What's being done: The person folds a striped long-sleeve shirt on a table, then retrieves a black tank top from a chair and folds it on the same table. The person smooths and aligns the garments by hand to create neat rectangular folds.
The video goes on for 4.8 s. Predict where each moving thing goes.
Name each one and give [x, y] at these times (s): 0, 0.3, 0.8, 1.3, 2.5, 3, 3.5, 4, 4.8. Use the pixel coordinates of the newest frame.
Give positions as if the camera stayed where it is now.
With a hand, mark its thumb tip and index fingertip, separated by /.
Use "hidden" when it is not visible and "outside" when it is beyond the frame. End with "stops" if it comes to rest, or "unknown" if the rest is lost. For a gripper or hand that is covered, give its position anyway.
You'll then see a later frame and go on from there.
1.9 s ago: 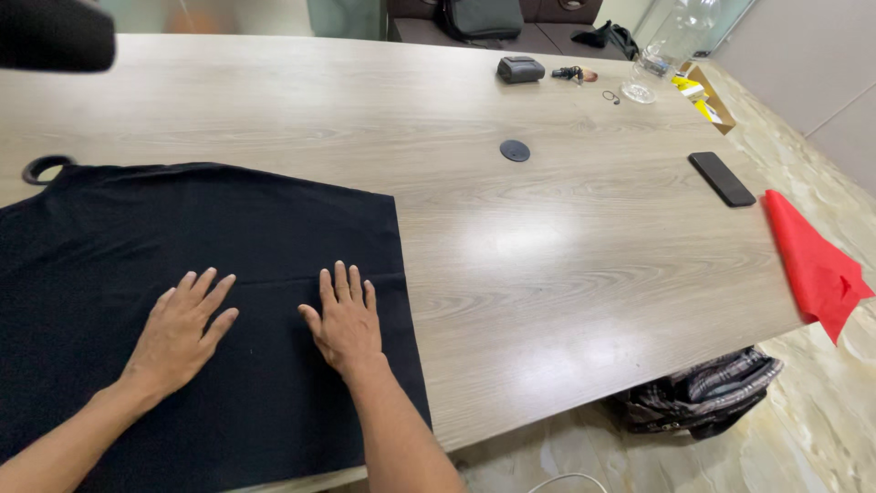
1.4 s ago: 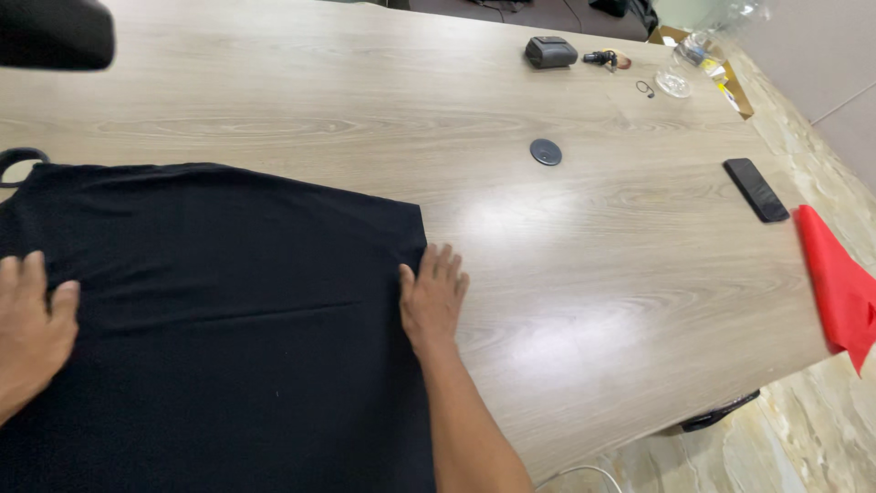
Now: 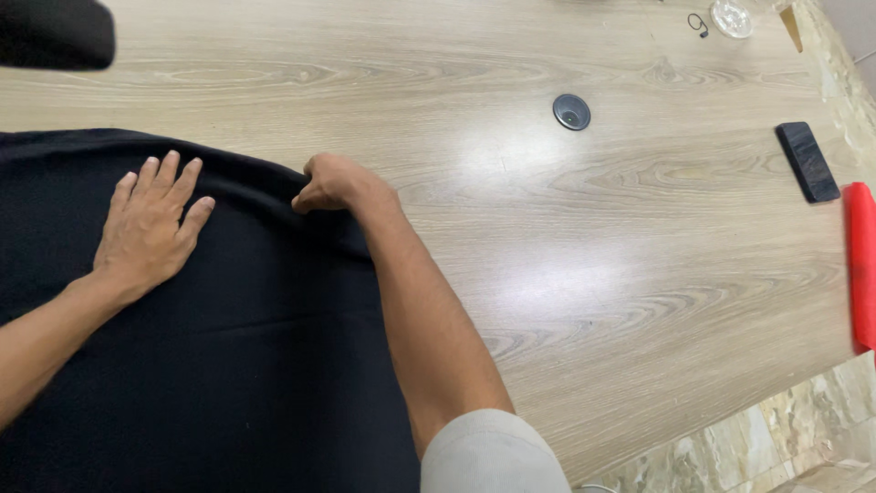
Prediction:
black tank top: [123, 336] [123, 337] [129, 339] [131, 332] [116, 316] [101, 361] [155, 398] [185, 427] [164, 365]
left hand: [207, 204]/[192, 159] [204, 202]/[190, 160] [203, 203]/[186, 161] [201, 205]/[183, 161] [264, 354]/[262, 299] outside/[291, 458] outside/[255, 486] outside [144, 352]/[106, 312]
right hand: [301, 210]/[315, 194] [304, 229]/[309, 215] [317, 192]/[324, 205] [369, 155]/[394, 153] [394, 305]/[422, 290] [429, 391]/[447, 372] outside/[492, 478] outside [488, 365]/[517, 326]

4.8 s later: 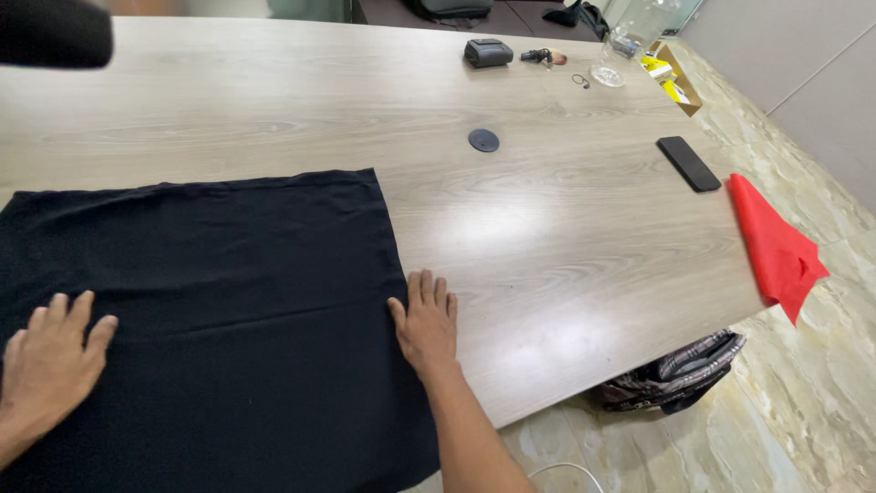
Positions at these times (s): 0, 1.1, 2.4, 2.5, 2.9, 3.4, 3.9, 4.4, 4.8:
left hand: [113, 322]/[85, 297] [154, 206]/[134, 179] [56, 375]/[51, 346] [61, 372]/[50, 342] [160, 363]/[130, 329] unknown
right hand: [392, 298]/[417, 271] [319, 189]/[338, 169] [361, 272]/[383, 245] [361, 273]/[384, 247] [306, 327]/[326, 290] [367, 352]/[397, 319] [396, 415]/[418, 371] [270, 449]/[284, 406] [39, 477]/[61, 421]

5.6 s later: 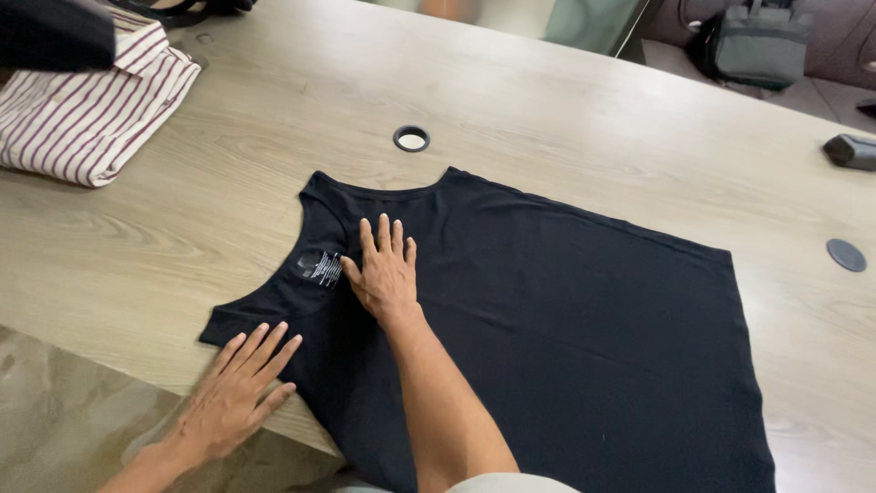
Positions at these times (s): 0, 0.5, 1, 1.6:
black tank top: [506, 329] [506, 329] [498, 313] [497, 310]
left hand: [292, 388]/[294, 335] [285, 342]/[297, 291] [253, 321]/[231, 311] [243, 271]/[247, 275]
right hand: [343, 260]/[367, 220] [343, 225]/[368, 192] [322, 179]/[348, 164] [345, 154]/[351, 148]

